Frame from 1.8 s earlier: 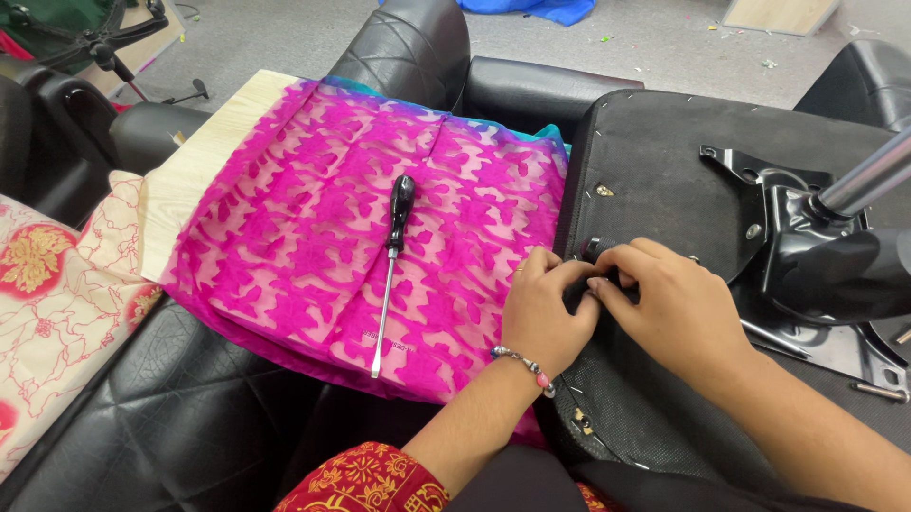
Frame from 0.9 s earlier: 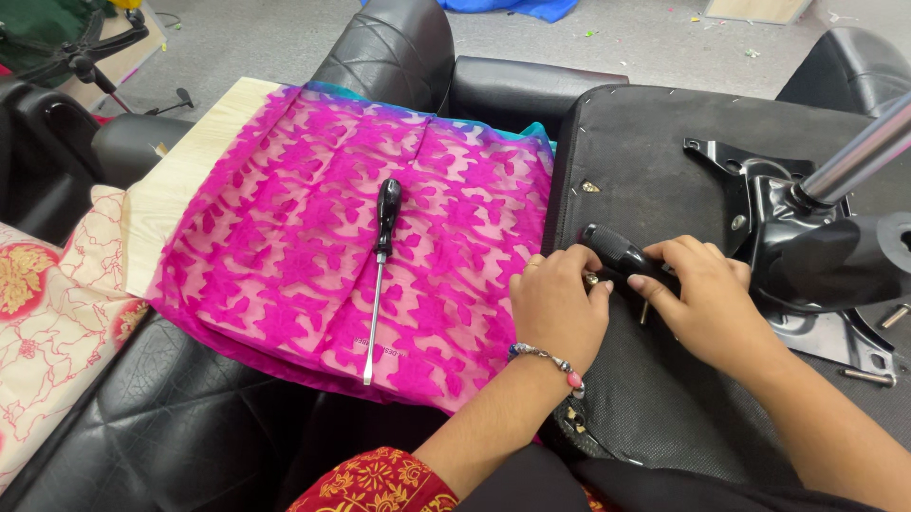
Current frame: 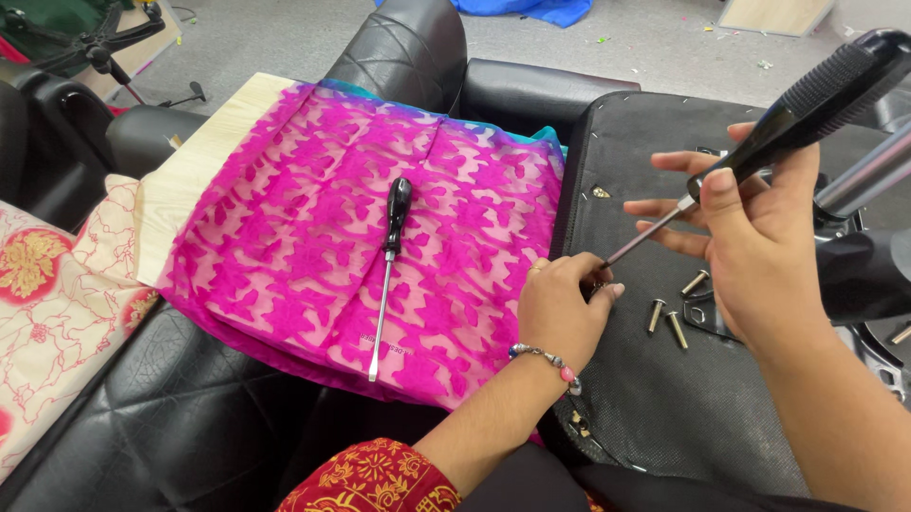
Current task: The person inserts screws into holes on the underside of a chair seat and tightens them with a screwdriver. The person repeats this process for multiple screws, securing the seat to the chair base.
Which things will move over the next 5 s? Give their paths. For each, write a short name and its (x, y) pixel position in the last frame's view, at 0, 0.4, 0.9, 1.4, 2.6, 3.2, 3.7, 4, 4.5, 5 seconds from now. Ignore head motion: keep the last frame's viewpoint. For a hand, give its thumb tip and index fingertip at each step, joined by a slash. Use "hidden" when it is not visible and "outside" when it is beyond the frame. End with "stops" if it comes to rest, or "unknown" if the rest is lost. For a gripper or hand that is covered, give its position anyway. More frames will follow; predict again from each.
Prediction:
large screwdriver with ribbed black handle: (740, 159) (702, 180) (685, 187) (676, 194) (658, 187) (643, 177) (622, 177) (648, 176) (642, 170) (653, 223)
right hand: (716, 170)/(740, 132) (663, 205)/(690, 161) (657, 212)/(685, 160) (646, 220)/(671, 176) (690, 184)/(638, 189) (729, 176)/(629, 203) (668, 185)/(617, 183) (688, 176)/(623, 195) (651, 195)/(626, 187) (648, 243)/(666, 220)

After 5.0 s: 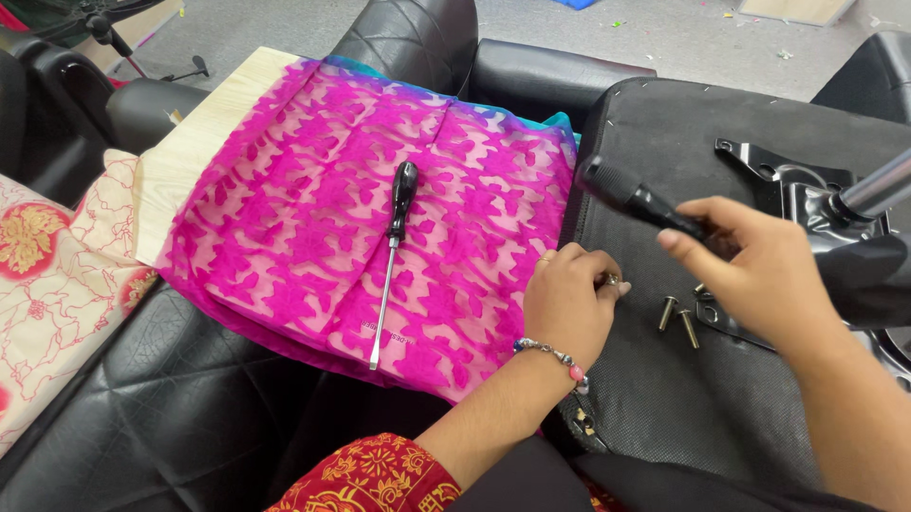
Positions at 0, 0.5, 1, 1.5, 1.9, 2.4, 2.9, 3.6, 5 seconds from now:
large screwdriver with ribbed black handle: (680, 223) (660, 274) (618, 238) stops
left hand: (622, 284)/(615, 282) (622, 284)/(611, 279) (612, 284)/(605, 264) (607, 289)/(599, 263) (616, 284)/(598, 264) (601, 283)/(600, 252) (603, 282)/(601, 255) (610, 284)/(597, 254) (605, 286)/(599, 247)
right hand: (664, 241)/(683, 216) (642, 289)/(653, 257) (618, 275)/(627, 265) (603, 281)/(614, 274) (621, 281)/(603, 268) (604, 284)/(625, 284) (606, 278)/(617, 260) (616, 270)/(618, 254) (618, 279)/(601, 261)

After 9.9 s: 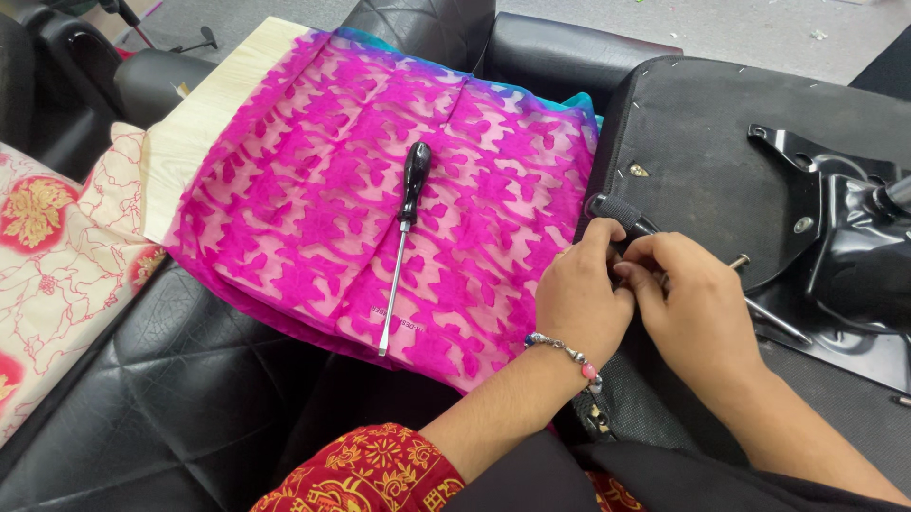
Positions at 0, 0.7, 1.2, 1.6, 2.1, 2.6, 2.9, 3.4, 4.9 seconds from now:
large screwdriver with ribbed black handle: (651, 232) (651, 232) (651, 232) (651, 232) (651, 232) (651, 232) (651, 232) (651, 232) (683, 234)
left hand: (623, 276)/(617, 238) (624, 278)/(618, 250) (623, 276)/(624, 243) (635, 272)/(626, 239) (640, 272)/(643, 235) (646, 268)/(645, 244) (650, 277)/(645, 248) (661, 265)/(651, 253) (691, 281)/(670, 274)
right hand: (629, 269)/(633, 258) (631, 268)/(628, 253) (624, 270)/(637, 248) (642, 265)/(653, 248) (662, 265)/(669, 245) (666, 265)/(673, 255) (677, 274)/(677, 255) (682, 272)/(689, 266) (810, 279)/(809, 275)

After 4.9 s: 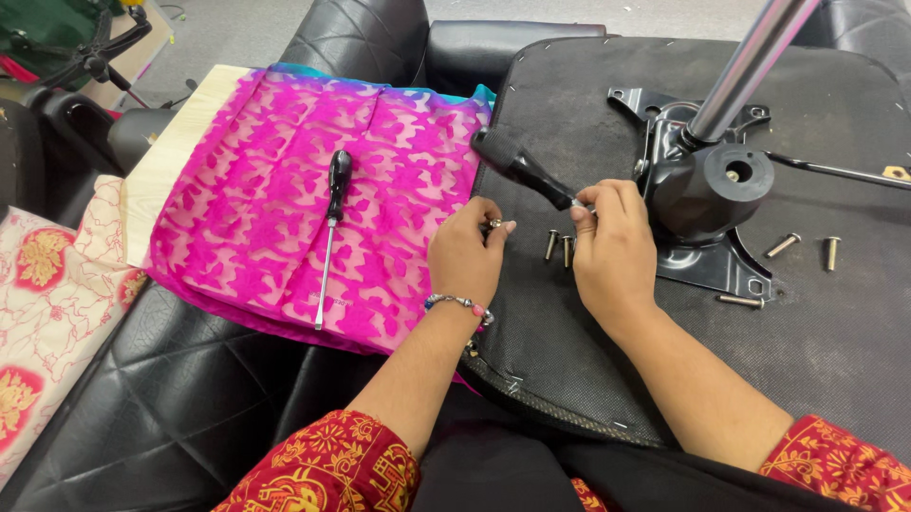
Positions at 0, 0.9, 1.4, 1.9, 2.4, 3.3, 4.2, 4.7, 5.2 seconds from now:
large screwdriver with ribbed black handle: (555, 192) (532, 214) (539, 212) (568, 182) (609, 164) (578, 40) (554, 60) (548, 60) (543, 58)
metal screw: (494, 223) (495, 224) (499, 243) (540, 234) (585, 223) (517, 141) stops
left hand: (511, 224)/(494, 221) (513, 223)/(495, 217) (526, 242)/(507, 229) (543, 219)/(536, 204) (587, 219)/(577, 214) (510, 140)/(514, 132) (514, 141)/(510, 127) (510, 145)/(501, 134) (511, 142)/(503, 132)
right hand: (579, 205)/(583, 202) (548, 225)/(557, 213) (554, 225)/(564, 214) (578, 202)/(591, 193) (615, 189)/(626, 183) (552, 61)/(558, 58) (516, 81)/(525, 75) (511, 85)/(519, 78) (495, 66)/(519, 46)

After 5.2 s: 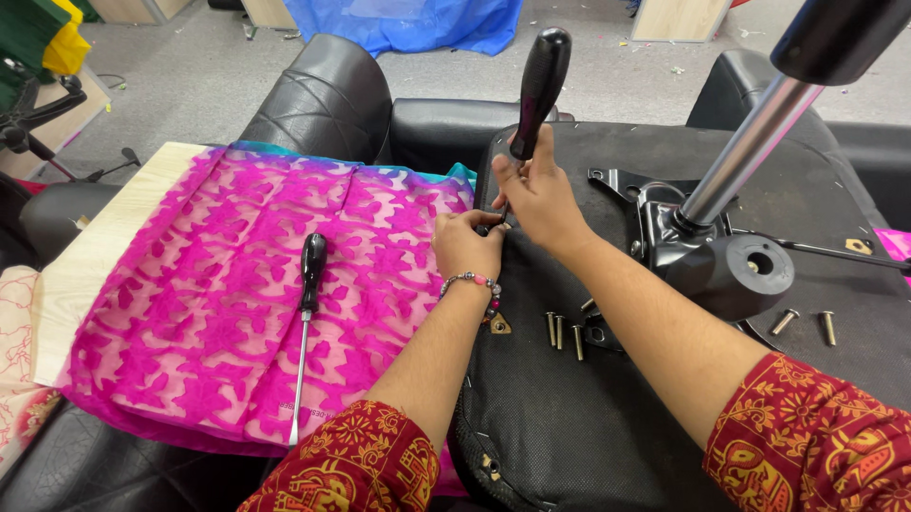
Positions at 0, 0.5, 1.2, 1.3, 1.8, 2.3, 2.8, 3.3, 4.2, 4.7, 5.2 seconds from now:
large screwdriver with ribbed black handle: (524, 139) (515, 138) (515, 145) (517, 149) (516, 145) (506, 150) (520, 141) (488, 155) (515, 143) (496, 151) (497, 149)
right hand: (495, 158)/(516, 139) (507, 146)/(498, 140) (530, 142)/(501, 151) (536, 140)/(501, 150) (538, 143)/(509, 152) (519, 152)/(504, 155) (525, 146)/(518, 145) (514, 147)/(468, 160) (533, 142)/(502, 152) (500, 160)/(492, 151) (523, 140)/(473, 154)

